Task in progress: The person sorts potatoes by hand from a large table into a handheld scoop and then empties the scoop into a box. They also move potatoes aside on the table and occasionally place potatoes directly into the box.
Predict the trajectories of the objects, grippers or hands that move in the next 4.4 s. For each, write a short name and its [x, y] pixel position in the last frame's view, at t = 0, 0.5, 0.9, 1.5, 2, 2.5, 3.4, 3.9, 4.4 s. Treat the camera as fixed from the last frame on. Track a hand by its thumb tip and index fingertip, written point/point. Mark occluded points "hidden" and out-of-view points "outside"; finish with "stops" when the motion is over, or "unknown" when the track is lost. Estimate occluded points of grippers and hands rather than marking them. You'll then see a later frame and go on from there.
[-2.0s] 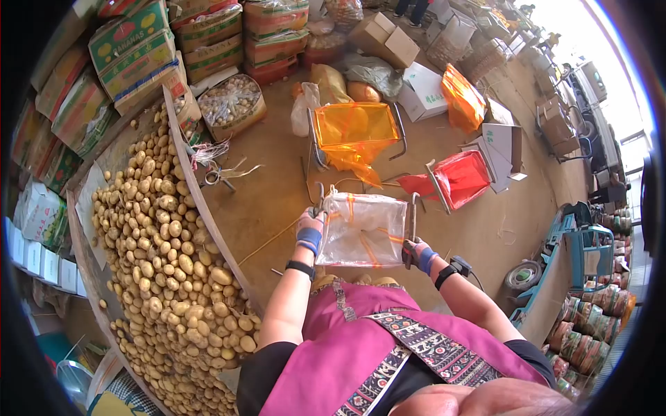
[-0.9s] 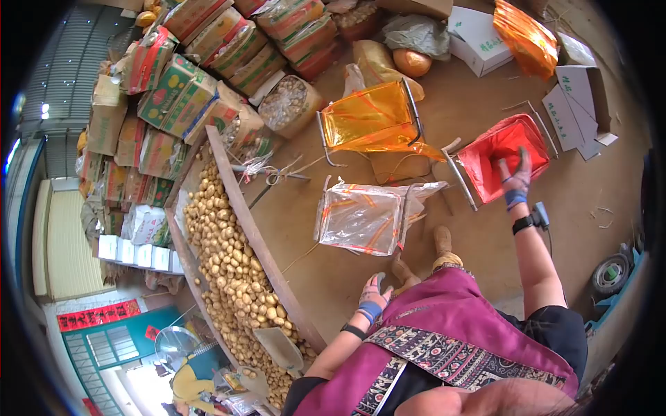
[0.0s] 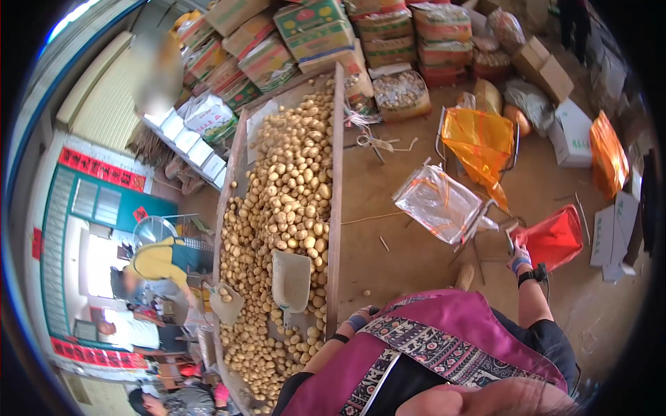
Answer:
gray scoop: [291, 281] [291, 281] [289, 282] [267, 294] [284, 281] [303, 305] [289, 294] [314, 281] [343, 276]
round yellow potato: hidden hidden hidden hidden hidden [238, 346] [256, 332] [216, 329] [221, 340]
left hand: [379, 314]/[378, 309] [327, 319]/[323, 308] [287, 310]/[273, 306] [280, 321]/[277, 315] [239, 337]/[237, 336] [239, 348]/[235, 346] [255, 336]/[255, 326] [221, 334]/[200, 321] [239, 355]/[201, 344]
right hand: [511, 263]/[517, 241] [436, 249]/[440, 234] [334, 292]/[330, 284] [292, 310]/[293, 307] [282, 293]/[284, 290] [293, 306]/[295, 309] [302, 302]/[302, 303] [337, 297]/[333, 299] [366, 299]/[362, 298]

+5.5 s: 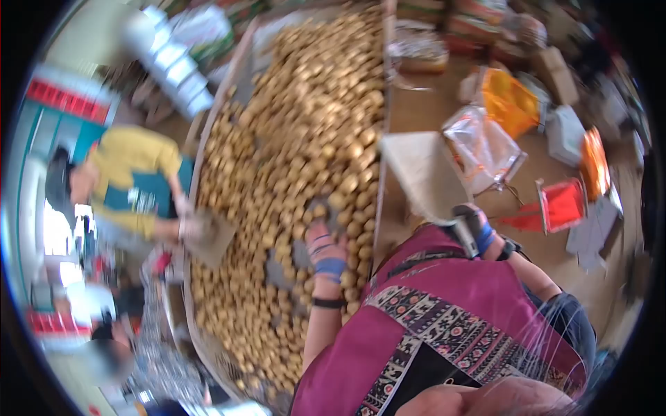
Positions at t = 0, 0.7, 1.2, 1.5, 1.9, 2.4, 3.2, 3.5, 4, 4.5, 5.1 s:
gray scoop: [425, 177] [373, 184] [389, 163] [396, 157] [412, 170] [419, 164] [434, 167] [413, 155] [375, 148] [365, 150] [368, 146]
small round potato: hidden hidden hidden [292, 206] [437, 193] [434, 164] [435, 182] [426, 156] [380, 154] [370, 155] [366, 155]
oval potato: hidden hidden hidden hidden hidden [326, 220] [441, 201] [422, 174] [392, 169] [377, 170] [375, 167]
plump potato: hidden hidden hidden hidden hidden hidden hidden [325, 208] [403, 149] [388, 151] [390, 175]
large yellow potato: hidden hidden hidden hidden hidden hidden hidden hidden hidden [305, 192] [382, 149]
left hand: [344, 236]/[322, 221] [291, 265]/[274, 259] [297, 251]/[278, 244] [304, 206]/[286, 200] [354, 181]/[349, 169] [329, 220]/[313, 214] [342, 197]/[330, 180] [318, 203]/[315, 201] [313, 194]/[298, 188] [312, 196]/[295, 183] [372, 166]/[366, 142]
right hand: [457, 208]/[449, 211] [412, 199]/[405, 200] [430, 181]/[425, 182] [439, 177]/[435, 181] [454, 192]/[450, 192] [459, 190]/[457, 192] [472, 206]/[467, 204] [453, 186]/[449, 184] [427, 162]/[418, 162] [408, 162]/[398, 160] [405, 155]/[386, 152]

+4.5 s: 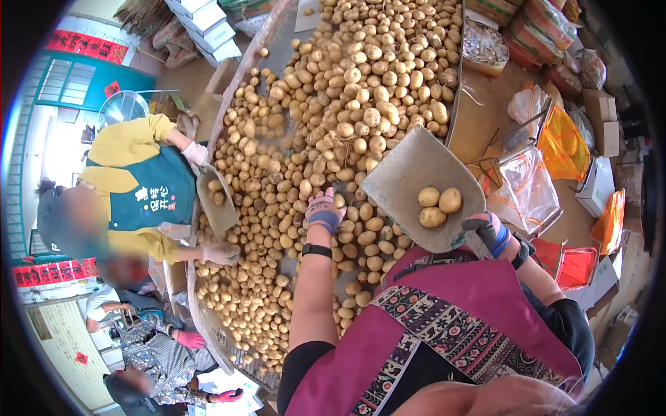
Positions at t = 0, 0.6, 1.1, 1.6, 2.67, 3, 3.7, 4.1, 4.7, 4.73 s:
gray scoop: [425, 189] [436, 201] [486, 200] [480, 212] [494, 277] [506, 255] [472, 240] [438, 253] [414, 266] [411, 271]
small round potato: [429, 197] [431, 212] [488, 203] [494, 218] [497, 285] [525, 262] [483, 253] [461, 263] [438, 273] [433, 277]
oval potato: [432, 217] [437, 231] [480, 221] [476, 224] [482, 281] [511, 256] [471, 237] [442, 251] [419, 268] [415, 273]
plump potato: [450, 200] [450, 245] [496, 232] [489, 239] [483, 300] [511, 276] [466, 259] [443, 270] [426, 287] [423, 291]
large yellow potato: [338, 201] [451, 211] [488, 207] [510, 262] hidden hidden hidden hidden hidden hidden
left hand: [345, 208]/[328, 187] [432, 223]/[433, 192] [494, 230]/[484, 183] [508, 253]/[513, 231] [533, 256]/[545, 227] [397, 264]/[388, 244] [318, 296]/[298, 282] [310, 300]/[303, 295] [295, 313]/[284, 311] [298, 317]/[284, 315]
right hand: [468, 224]/[456, 211] [474, 230]/[452, 212] [509, 235]/[501, 231] [505, 246]/[501, 245] [494, 322]/[495, 317] [521, 297]/[517, 296] [504, 282]/[501, 279] [480, 286]/[475, 283] [456, 295]/[452, 288] [452, 299]/[447, 291]

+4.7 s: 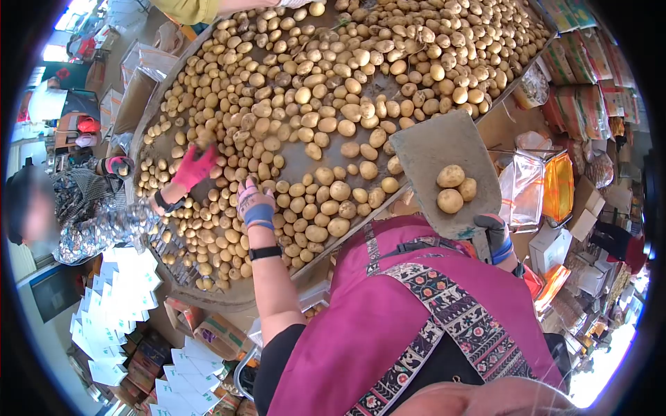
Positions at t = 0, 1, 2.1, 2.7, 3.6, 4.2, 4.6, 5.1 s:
gray scoop: [446, 173] [421, 174] [450, 158] [460, 165] [364, 185] [342, 192] [324, 199] [330, 155]
small round potato: [467, 189] [447, 183] [466, 171] [474, 179] [391, 189] [348, 197] [355, 190] [353, 152]
oval potato: [451, 177] [435, 162] [452, 153] [460, 162] [365, 177] [327, 228] [347, 295] hidden
plump potato: [450, 201] [430, 192] [449, 174] [457, 181] [373, 203] [354, 233] [334, 265] [287, 342]
brownish potato: hidden hidden [347, 221] [363, 180] hidden hidden hidden hidden
left hand: [268, 188]/[251, 180] [321, 246]/[313, 217] [344, 209]/[327, 187] [367, 173]/[370, 161] [313, 243]/[285, 218] [342, 226]/[320, 201] [329, 290]/[312, 250] [287, 344]/[282, 346]
right hand: [479, 219]/[474, 210] [464, 216]/[459, 212] [482, 206]/[472, 197] [488, 210]/[476, 197] [426, 219]/[419, 216] [402, 203]/[398, 205] [391, 180]/[389, 184] [393, 140]/[393, 147]

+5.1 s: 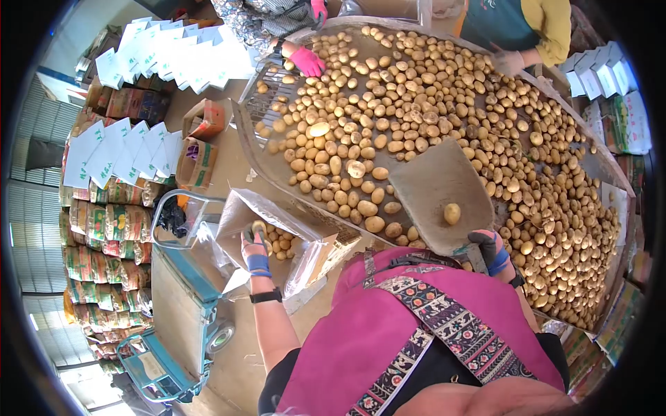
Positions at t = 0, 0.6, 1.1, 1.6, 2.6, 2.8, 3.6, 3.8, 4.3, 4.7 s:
gray scoop: [442, 197] [461, 203] [459, 202] [456, 208] [461, 182] [463, 188] [468, 213] [476, 227] [504, 285] [508, 360]
small round potato: [452, 213] [450, 222] [455, 220] [461, 218] [462, 182] [463, 188] [466, 215] [481, 236] [502, 293] [505, 364]
long potato: hidden hidden [435, 210] [454, 252] [460, 221] [462, 224] [460, 244] [463, 254] [459, 275] [474, 322]
round tan potato: hidden hidden hidden [395, 152] [474, 193] [474, 198] [475, 233] [480, 259] [491, 312] [492, 371]
round pale potato: hidden hidden hidden hidden hidden hidden [380, 134] [396, 174] [494, 282] outside
left hand: [257, 228]/[251, 224] [329, 140]/[322, 121] [374, 151]/[379, 134] [392, 148]/[398, 140] [351, 93]/[354, 79] [361, 99]/[360, 89] [379, 135]/[391, 121] [393, 174]/[408, 159] [504, 282]/[512, 256] outside
right hand: [473, 238]/[468, 240] [477, 254]/[479, 242] [463, 258]/[469, 243] [459, 261]/[462, 248] [469, 221]/[469, 216] [468, 236]/[469, 230] [465, 266]/[466, 264] [471, 282]/[468, 276] [486, 324]/[486, 318] [482, 377]/[484, 373]

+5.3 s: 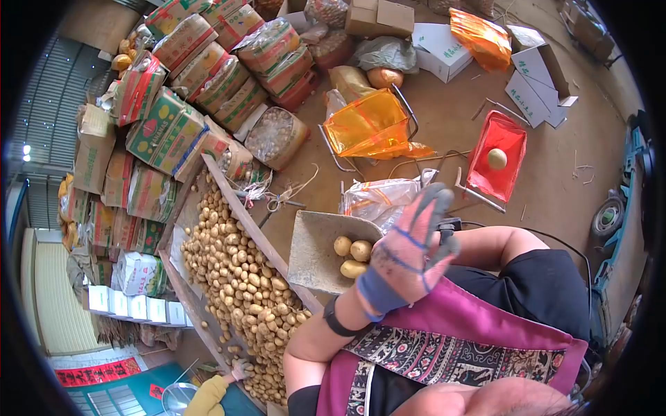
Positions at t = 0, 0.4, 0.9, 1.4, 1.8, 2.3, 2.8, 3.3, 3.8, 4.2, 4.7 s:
gray scoop: [331, 251] [300, 265] [309, 379] [331, 404] [338, 405] [295, 397] [237, 274] [221, 280] [218, 279] [233, 260] [238, 291]
small round potato: [342, 245] [313, 255] [333, 361] outside hidden hidden hidden hidden hidden hidden hidden
long potato: [354, 269] [356, 310] [358, 350] [355, 376] [352, 372] [314, 364] [329, 363] stops
round tan potato: [361, 251] [329, 322] [301, 376] outside outside hidden hidden hidden hidden hidden hidden
left hand: [442, 253]/[433, 192] [347, 280]/[326, 256] [311, 375]/[295, 374] outside outside outside [373, 396]/[367, 401] [385, 387]/[379, 393] [381, 391]/[377, 395] stops
right hand: [377, 250]/[363, 246] [352, 271]/[341, 270] [337, 363]/[327, 366] [344, 395]/[335, 391] [353, 399]/[328, 391] [307, 381]/[282, 389] [257, 261]/[229, 255] [240, 268]/[219, 261] [237, 267]/[217, 259] [255, 255]/[247, 243] [262, 289]/[256, 283]

